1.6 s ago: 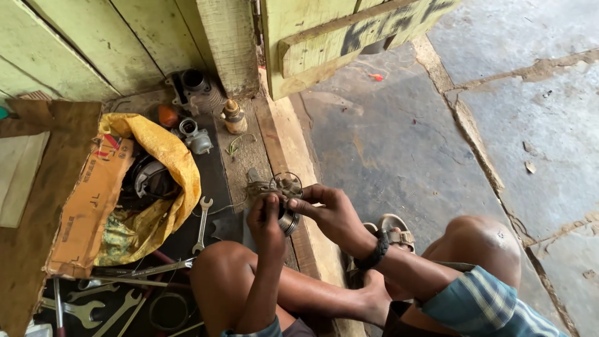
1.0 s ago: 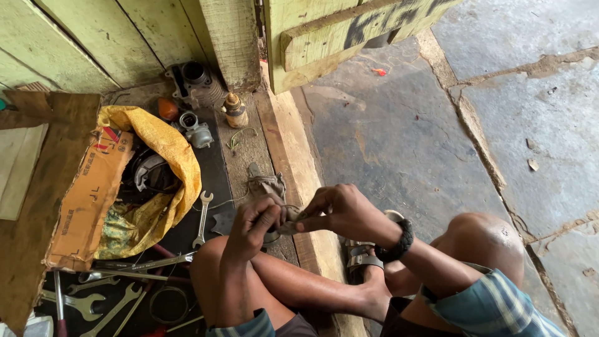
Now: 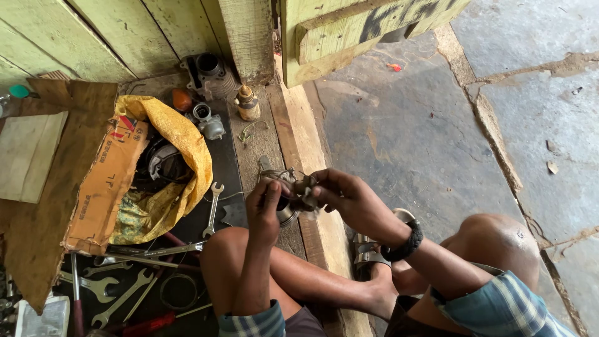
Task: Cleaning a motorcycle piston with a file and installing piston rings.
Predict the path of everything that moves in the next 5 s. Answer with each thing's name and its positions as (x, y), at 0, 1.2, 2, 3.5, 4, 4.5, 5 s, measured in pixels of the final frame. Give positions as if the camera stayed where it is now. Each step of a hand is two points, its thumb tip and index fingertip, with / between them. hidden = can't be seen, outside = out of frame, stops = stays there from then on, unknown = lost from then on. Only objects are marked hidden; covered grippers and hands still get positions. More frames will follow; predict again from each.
metal motorcycle piston: (285, 212) (289, 215) (289, 220) hidden (304, 217) (297, 210) (299, 210)
thin metal piston ring: (296, 183) (294, 192) hidden hidden (314, 157) (290, 177) (297, 174)
dirty grey-brown rag: (296, 189) (291, 193) (294, 197) (313, 175) (312, 189) (301, 189) (301, 188)
left hand: (277, 184)/(284, 194) (276, 183)/(282, 200) (275, 187)/(281, 203) (319, 194)/(319, 189) (303, 187)/(302, 177) (291, 182)/(293, 181) (298, 184)/(298, 188)
right hand: (316, 192)/(308, 188) (310, 200)/(308, 199) (311, 201)/(301, 206) (331, 168)/(325, 166) (323, 175)/(321, 176) (313, 184)/(309, 176) (317, 176)/(314, 168)

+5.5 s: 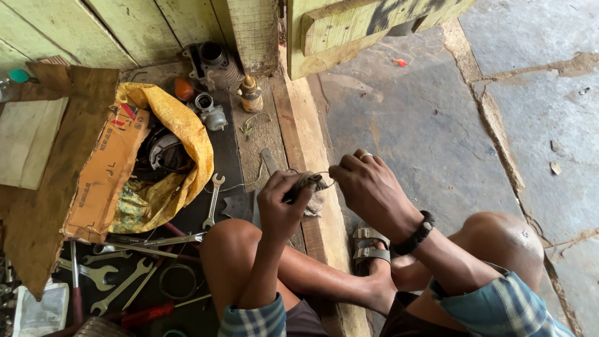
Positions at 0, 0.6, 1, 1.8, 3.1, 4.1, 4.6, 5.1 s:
metal motorcycle piston: (299, 204) (295, 202) (292, 202) (300, 203) hidden (312, 210) (251, 194) (309, 212)
thin metal piston ring: (320, 180) hidden hidden (322, 158) (308, 171) (318, 184) (323, 190) (324, 189)
dirty grey-brown rag: (308, 191) (310, 193) (304, 180) (294, 165) (305, 180) (325, 195) (265, 176) (235, 174)
left hand: (311, 184)/(307, 175) (314, 185)/(311, 176) (289, 174)/(288, 167) (297, 177)/(303, 175) (310, 182)/(304, 173) (320, 186)/(322, 181) (218, 174)/(213, 170) (314, 185)/(319, 186)
right hand: (343, 179)/(335, 173) (333, 176)/(326, 172) (351, 179)/(346, 180) (343, 158)/(338, 157) (323, 184)/(319, 177) (332, 187)/(331, 185) (335, 179)/(331, 175) (335, 182)/(328, 175)

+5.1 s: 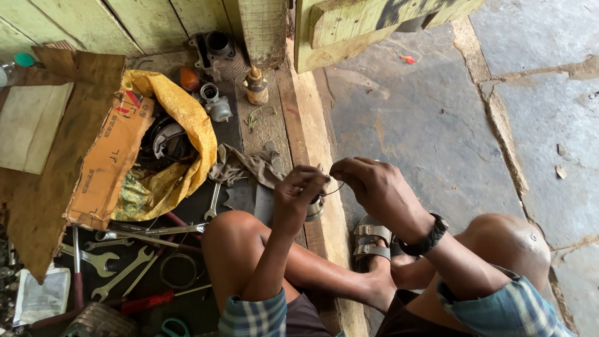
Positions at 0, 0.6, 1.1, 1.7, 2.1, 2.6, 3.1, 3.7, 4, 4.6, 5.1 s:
metal motorcycle piston: (314, 206) (299, 176) (311, 176) (305, 172) (309, 173) (313, 169) (311, 169) (310, 177) stops
thin metal piston ring: (330, 183) (327, 173) (335, 154) (317, 167) (315, 168) (317, 166) (317, 166) (310, 174) (305, 177) (309, 173) (308, 171)
left hand: (320, 180)/(324, 181) (279, 162)/(302, 165) (301, 190)/(307, 163) (293, 186)/(296, 161) (294, 186)/(299, 159) (297, 184)/(302, 159) (318, 183)/(299, 159) (309, 189)/(302, 167) (291, 189)/(299, 160) (304, 189)/(308, 156) (290, 180)/(305, 154)
right hand: (342, 177)/(335, 170) (342, 167)/(343, 160) (352, 155)/(351, 147) (335, 178)/(325, 168) (334, 182)/(324, 173) (332, 183)/(327, 176) (331, 184)/(327, 177) (322, 192)/(325, 179) (322, 190)/(322, 176) (326, 187)/(325, 174) (318, 194)/(319, 183)

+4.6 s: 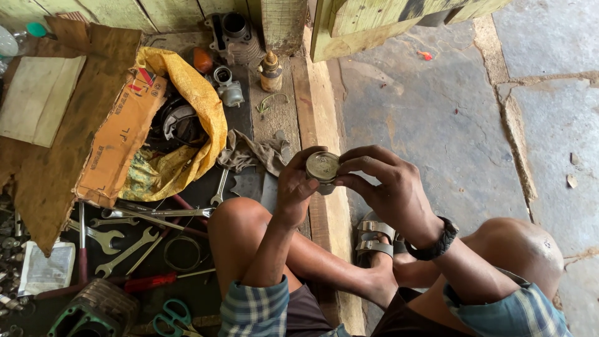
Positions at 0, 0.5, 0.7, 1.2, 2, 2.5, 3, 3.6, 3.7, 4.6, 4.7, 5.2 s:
left hand: (316, 182)/(321, 148) (303, 172)/(318, 146) (302, 169)/(321, 149) (305, 176)/(316, 149) (330, 176)/(318, 142) (339, 176)/(312, 138) (326, 173)/(318, 140) (322, 180)/(316, 139) (321, 178)/(315, 139) (293, 166)/(319, 161) (298, 164)/(319, 151) (313, 168)/(321, 152)
right hand: (341, 181)/(341, 167) (332, 188)/(334, 176) (331, 191)/(332, 179) (331, 191)/(331, 181) (340, 179)/(338, 166) (346, 178)/(334, 165) (348, 180)/(332, 171) (351, 186)/(331, 178) (351, 186)/(330, 177) (325, 196)/(325, 173) (331, 191)/(329, 171) (333, 189)/(332, 174)

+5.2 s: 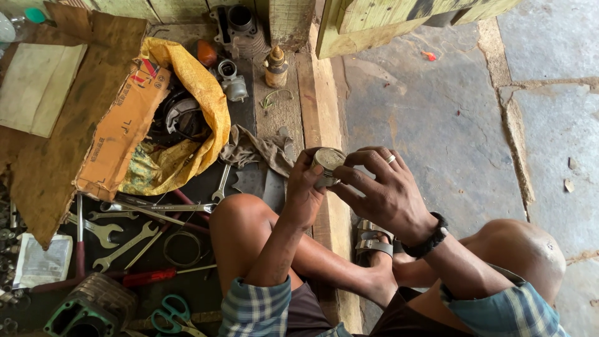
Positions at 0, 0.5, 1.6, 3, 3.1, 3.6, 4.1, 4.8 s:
metal motorcycle piston: (328, 166) (326, 166) (332, 184) (329, 186) (333, 184) (330, 175) (316, 170) (321, 190)
thin metal piston ring: (328, 162) (326, 163) (332, 184) (331, 188) (333, 184) (330, 173) hidden hidden
left hand: (316, 166)/(323, 150) (306, 164)/(329, 155) (307, 171)/(345, 168) (303, 198)/(332, 162) (308, 199)/(335, 153) (308, 182)/(342, 152) (299, 180)/(328, 146) (293, 164)/(337, 186)
right hand: (337, 187)/(336, 172) (331, 192)/(337, 167) (338, 217)/(349, 171) (332, 219)/(349, 179) (332, 218)/(350, 176) (335, 203)/(354, 167) (322, 199)/(343, 170) (336, 199)/(321, 161)

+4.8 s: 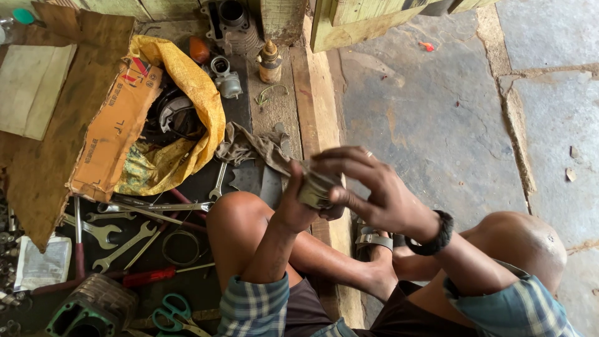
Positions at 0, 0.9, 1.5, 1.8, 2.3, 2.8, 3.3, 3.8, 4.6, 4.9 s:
metal motorcycle piston: (318, 188) (331, 178) (333, 179) (333, 180) (336, 185) (335, 183) (333, 181) (333, 183) (330, 187) (333, 191)
left hand: (290, 162)/(335, 184) (311, 155)/(337, 170) (315, 156)/(339, 163) (317, 156)/(340, 166) (319, 156)/(341, 170) (319, 159)/(344, 166) (318, 158)/(340, 164) (319, 159)/(341, 165) (316, 158)/(339, 169) (322, 160)/(339, 175)
right hand: (332, 197)/(317, 159) (333, 201)/(328, 157) (335, 203)/(335, 158) (337, 202)/(335, 158) (340, 210)/(333, 167) (337, 206)/(334, 165) (332, 203)/(335, 160) (332, 207)/(334, 165) (337, 209)/(329, 173) (333, 212)/(323, 180)

